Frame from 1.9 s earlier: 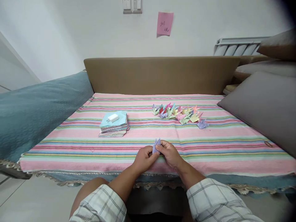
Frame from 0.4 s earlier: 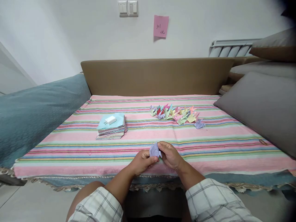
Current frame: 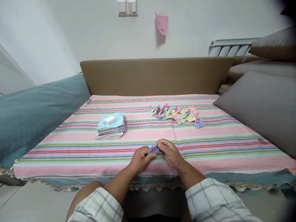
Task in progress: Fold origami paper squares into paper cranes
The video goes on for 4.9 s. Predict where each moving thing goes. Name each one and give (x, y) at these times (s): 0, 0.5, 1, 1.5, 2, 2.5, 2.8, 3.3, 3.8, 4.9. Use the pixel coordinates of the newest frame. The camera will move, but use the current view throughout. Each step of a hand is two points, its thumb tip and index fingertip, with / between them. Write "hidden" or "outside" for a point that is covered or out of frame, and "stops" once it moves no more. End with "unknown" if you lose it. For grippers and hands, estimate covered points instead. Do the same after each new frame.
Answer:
lavender paper crane: (154, 150) (152, 152) (151, 150) (150, 146) (154, 141) (150, 144) stops
left hand: (156, 154)/(152, 158) (146, 151)/(151, 149) (145, 148)/(146, 148) (153, 151)/(153, 157) (151, 147)/(147, 149) (153, 151)/(148, 147) (150, 148)/(150, 147) (149, 149)/(149, 149) (151, 147)/(150, 147) (150, 147)/(147, 141)
right hand: (158, 145)/(156, 146) (157, 151)/(157, 150) (155, 153)/(153, 152) (157, 145)/(154, 144) (155, 143)/(156, 146) (154, 148)/(151, 147) (153, 150)/(152, 146) (153, 148)/(153, 142) (155, 145)/(156, 144) (154, 148)/(152, 148)

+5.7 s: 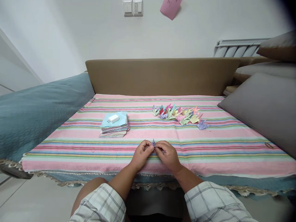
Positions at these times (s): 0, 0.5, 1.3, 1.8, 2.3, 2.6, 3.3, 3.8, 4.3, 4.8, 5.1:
left hand: (153, 146)/(152, 147) (151, 146)/(152, 149) (151, 146)/(152, 149) (154, 147)/(154, 150) (154, 146)/(155, 151) (155, 143)/(154, 149) (154, 139)/(156, 146) (151, 137)/(153, 143) (149, 136)/(150, 142) (144, 137)/(149, 142) (144, 137)/(148, 142)
right hand: (157, 148)/(154, 148) (157, 149)/(153, 148) (155, 147)/(156, 145) (159, 142)/(156, 147) (158, 143)/(156, 145) (157, 142)/(155, 146) (159, 139)/(158, 145) (160, 138)/(160, 144) (161, 138)/(160, 142) (163, 136)/(163, 141) (165, 136)/(164, 142)

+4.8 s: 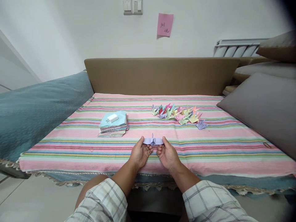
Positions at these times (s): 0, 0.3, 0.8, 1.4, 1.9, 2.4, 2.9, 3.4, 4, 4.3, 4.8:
lavender paper crane: (153, 141) (153, 141) (152, 142) (154, 153) (161, 137) (180, 128) (193, 122) (193, 123) (192, 126) stops
white plug charger: (112, 117) (112, 117) (112, 117) (112, 117) (112, 117) (112, 117) (112, 117) (112, 117) (112, 117) (112, 117) (104, 114)
left hand: (143, 137)/(148, 142) (143, 136)/(147, 142) (141, 136)/(144, 141) (148, 140)/(151, 144) (139, 135)/(143, 141) (140, 136)/(143, 141) (145, 138)/(144, 142) (147, 138)/(145, 143) (125, 128)/(124, 130) (115, 119)/(110, 115) (108, 116)/(101, 117)
right hand: (162, 136)/(162, 141) (164, 135)/(163, 142) (164, 137)/(164, 142) (158, 147)/(156, 144) (167, 135)/(167, 135) unknown

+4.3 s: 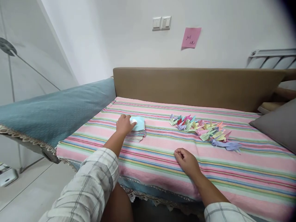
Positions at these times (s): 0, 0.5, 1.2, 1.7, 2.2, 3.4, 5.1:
white plug charger: (133, 120) (126, 117) (121, 124) (115, 132) stops
light blue paper square: (137, 123) (137, 123) (137, 123) (135, 121) hidden (137, 121) (103, 90)
left hand: (135, 123)/(131, 118) (129, 119)/(123, 119) (129, 126)/(129, 121) (135, 128)/(135, 129) unknown

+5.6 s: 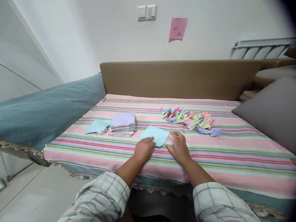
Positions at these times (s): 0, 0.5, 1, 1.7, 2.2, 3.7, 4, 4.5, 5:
white plug charger: (104, 131) (104, 131) (104, 131) (104, 131) (104, 131) (107, 119) (115, 123) stops
light blue paper square: (154, 136) (162, 147) (162, 146) (161, 140) stops
lavender paper square: (123, 119) (123, 119) (123, 119) (123, 119) (123, 119) (123, 119) (123, 119) (123, 119) (168, 107)
left hand: (154, 145)/(156, 145) (156, 159)/(156, 145) (150, 150)/(147, 144) (148, 142)/(144, 144) (147, 141)/(146, 138) (109, 122)/(103, 119) (119, 123)/(115, 120) (156, 128)/(156, 123) (163, 117)/(165, 110)
right hand: (169, 143)/(170, 133) (174, 152)/(167, 147) (175, 151)/(175, 149) (174, 144)/(178, 149) (174, 145)/(179, 149) (173, 146)/(179, 150) (173, 146)/(179, 149) (173, 145)/(177, 148) (172, 145)/(176, 147)

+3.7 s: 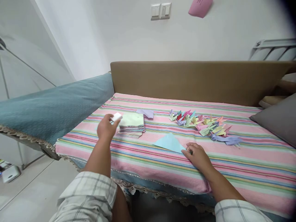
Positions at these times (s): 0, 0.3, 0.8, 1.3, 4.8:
white plug charger: (117, 118) (123, 123) stops
lavender paper square: (146, 113) (146, 113) (146, 113) (177, 110) (97, 120)
left hand: (118, 121)/(112, 118) (127, 123)/(123, 119) (165, 130)/(165, 125) (173, 119)/(175, 112) (103, 117)/(99, 112)

